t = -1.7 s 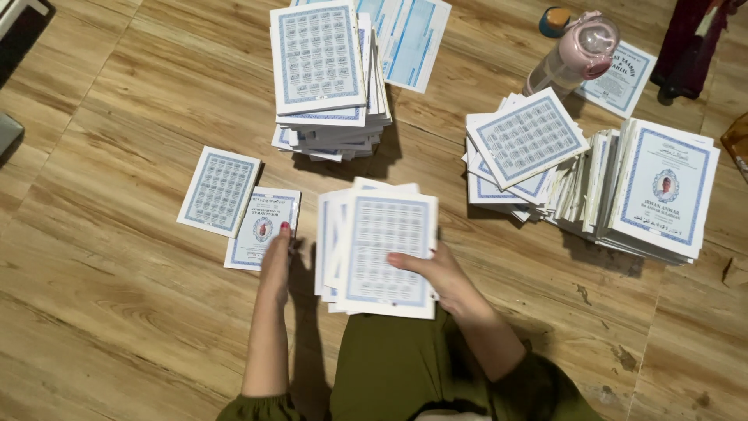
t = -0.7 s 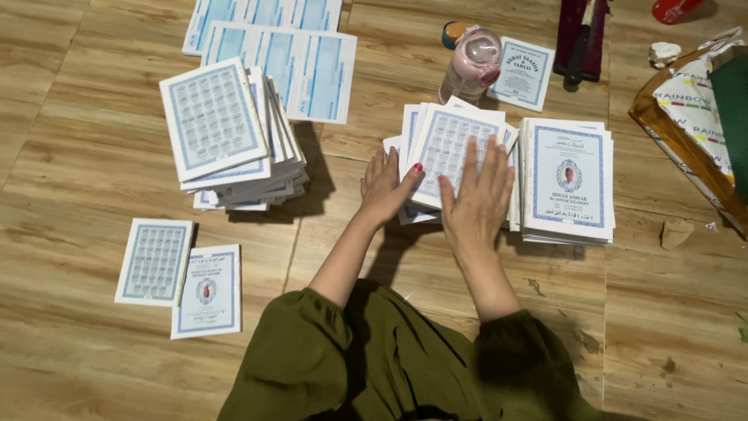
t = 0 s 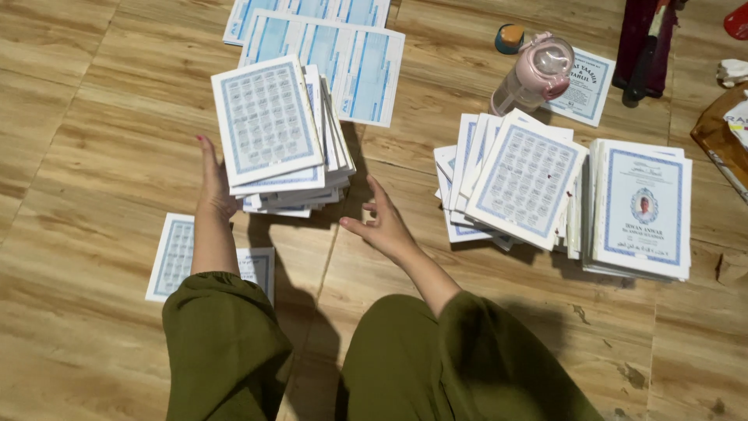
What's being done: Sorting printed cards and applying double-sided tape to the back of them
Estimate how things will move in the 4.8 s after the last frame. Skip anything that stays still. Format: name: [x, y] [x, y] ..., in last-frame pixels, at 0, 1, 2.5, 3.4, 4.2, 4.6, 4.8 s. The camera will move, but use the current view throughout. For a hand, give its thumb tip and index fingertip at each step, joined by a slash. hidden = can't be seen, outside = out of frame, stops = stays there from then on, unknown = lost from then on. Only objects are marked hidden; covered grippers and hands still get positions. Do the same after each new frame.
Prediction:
small bundle of blue-bordered booklets: [522, 178] [522, 178] [535, 127] [538, 84] stops
tall stack of booklets with grid-printed top: [278, 138] [401, 139] [401, 139] [401, 139] [402, 163] [406, 126] [408, 116]
untidy stack of booklets: [485, 199] [485, 199] [503, 155] [510, 132] stops
stack of booklets with portrait covers: [635, 213] [635, 213] [624, 164] [647, 111] stops
clear bottle with pink lid: [535, 75] [535, 75] [535, 75] [535, 75] [554, 17] [559, 8] [565, 1]
blue-bordered booklet with portrait cover: [644, 207] [644, 207] [633, 151] [653, 101] stops
left hand: [195, 129]/[247, 136] [328, 219]/[342, 225] [446, 185]/[460, 205] [322, 229]/[324, 237] [389, 211]/[371, 194] [400, 184]/[379, 164] [403, 181]/[374, 157]
right hand: [341, 226]/[370, 177] [492, 285]/[516, 270] [587, 212]/[595, 204] [504, 238]/[502, 234] [542, 13]/outside [545, 12]/outside [548, 11]/outside

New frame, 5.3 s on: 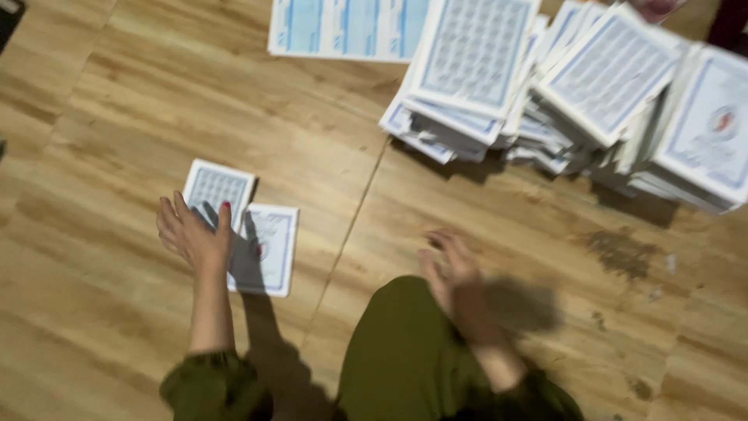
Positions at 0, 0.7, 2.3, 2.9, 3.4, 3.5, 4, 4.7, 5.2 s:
blue-bordered booklet with grid print: [216, 193] [319, 240] hidden hidden hidden hidden hidden outside outside
blue-bordered booklet with portrait cover: [263, 249] [310, 301] hidden hidden hidden hidden hidden [584, 55] [584, 55]
clear plastic bag of blue material: hidden hidden hidden outside outside outside outside [225, 126] [284, 155]
white double-sided tape roll: hidden hidden hidden hidden hidden hidden outside [243, 87] [352, 174]
left hand: [228, 207]/[176, 194] [311, 267]/[285, 246] [219, 268]/[180, 243] unknown
right hand: [422, 255]/[427, 235] [326, 267]/[347, 262] outside unknown

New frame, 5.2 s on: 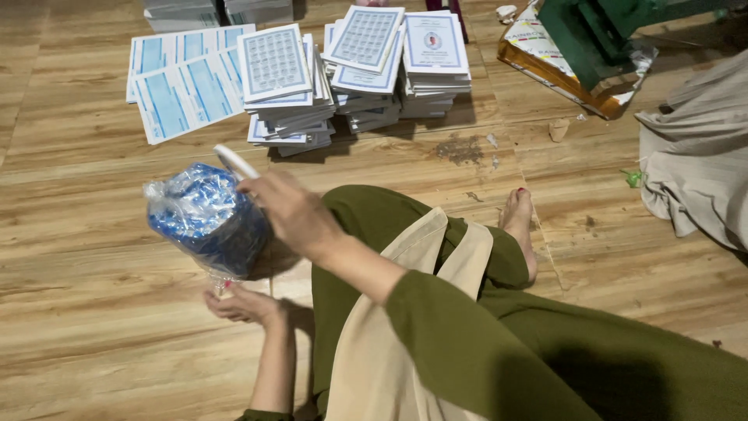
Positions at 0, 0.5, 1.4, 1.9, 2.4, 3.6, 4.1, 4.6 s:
white double-sided tape roll: [237, 164] [405, 154] [321, 169] [323, 170] [238, 277] hidden hidden [313, 232]
left hand: [226, 281]/[203, 286] [383, 161]/[388, 156] [308, 166]/[318, 175] [310, 168]/[319, 180] [223, 284]/[231, 284] unknown
right hand: [263, 194]/[245, 186] [433, 166]/[446, 139] [412, 202]/[412, 166] [463, 184]/[460, 161] [520, 148]/[521, 115] [591, 134]/[618, 147] [559, 114]/[586, 126] [549, 73]/[576, 69]

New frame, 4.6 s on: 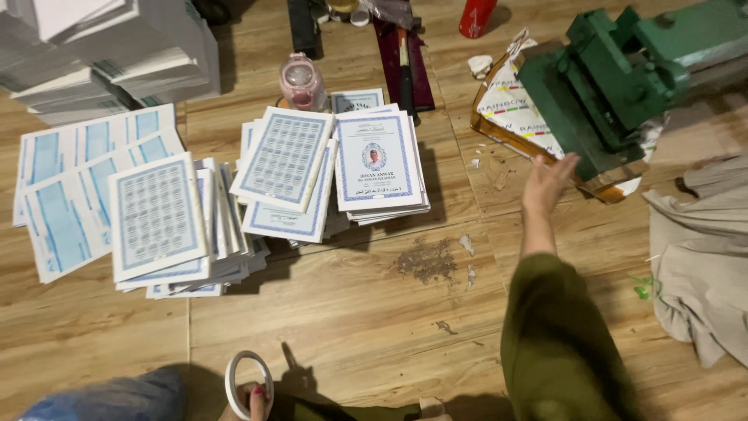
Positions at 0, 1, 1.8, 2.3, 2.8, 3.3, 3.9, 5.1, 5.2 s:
blue-bordered booklet with portrait cover: [375, 157] [375, 157] [375, 162] [414, 217] [359, 376] [349, 393] [362, 356] [386, 331] [386, 331]
white double-sided tape roll: [249, 385] [402, 391] [435, 350] [485, 388] outside outside [445, 410] [423, 406] [416, 410]
left hand: [262, 385]/[265, 396] [372, 414]/[396, 406] [378, 209]/[382, 184] [366, 222]/[367, 226] [358, 366]/[358, 368] outside [354, 348]/[355, 312] [398, 381]/[392, 380] [390, 392]/[383, 389]
right hand: [533, 165]/[567, 160] [420, 379]/[414, 364] [441, 351]/[439, 333] [484, 390]/[493, 379] outside outside [428, 386]/[428, 379] [406, 389]/[408, 379] [398, 396]/[399, 385]

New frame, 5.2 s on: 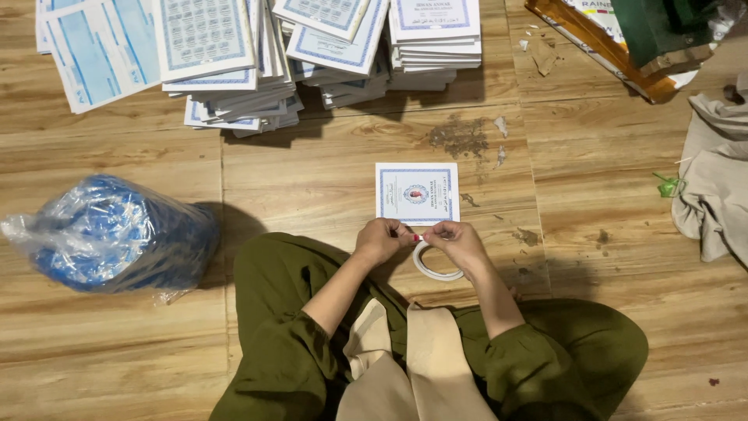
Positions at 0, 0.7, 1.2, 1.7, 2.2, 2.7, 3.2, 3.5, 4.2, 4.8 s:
white double-sided tape roll: [441, 256] [405, 251] [404, 251] [404, 249] [416, 252] [471, 240] [484, 251] stops
left hand: [417, 239]/[410, 239] [374, 217]/[376, 212] [374, 219]/[377, 213] [378, 223]/[379, 211] [374, 207]/[376, 200] [372, 209]/[375, 201] [373, 212]/[376, 200] [372, 210]/[375, 200] [372, 207]/[374, 198] [423, 254]/[383, 217]
right hand: [425, 241]/[427, 234] [392, 222]/[395, 221] [390, 223]/[393, 222] [390, 224]/[393, 224] [391, 225]/[392, 220] [448, 224]/[449, 220] [461, 226]/[465, 225] stops

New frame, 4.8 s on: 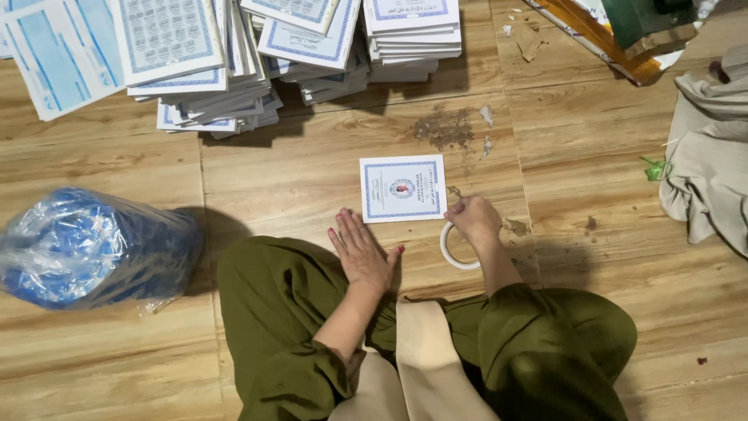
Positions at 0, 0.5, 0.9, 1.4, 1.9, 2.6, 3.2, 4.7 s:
blue-bordered booklet with portrait cover: [402, 188] [403, 188] [399, 182] [412, 191] [410, 217] stops
white double-sided tape roll: [465, 244] [474, 239] [490, 246] [475, 222] [480, 217] [408, 243] [393, 221] [460, 194]
left hand: [408, 250]/[365, 213] [447, 267]/[443, 217] [399, 218]/[391, 180] [393, 176]/[401, 171] [383, 230]/[370, 195] [379, 221]/[379, 218] [356, 214]/[356, 207] [361, 204]/[360, 206]
right hand: [449, 217]/[452, 218] [445, 217]/[451, 216] [466, 194]/[485, 202] [509, 178]/[494, 174] [482, 190]/[478, 196] [391, 221]/[392, 216] [367, 198]/[369, 198] [429, 187]/[433, 182]

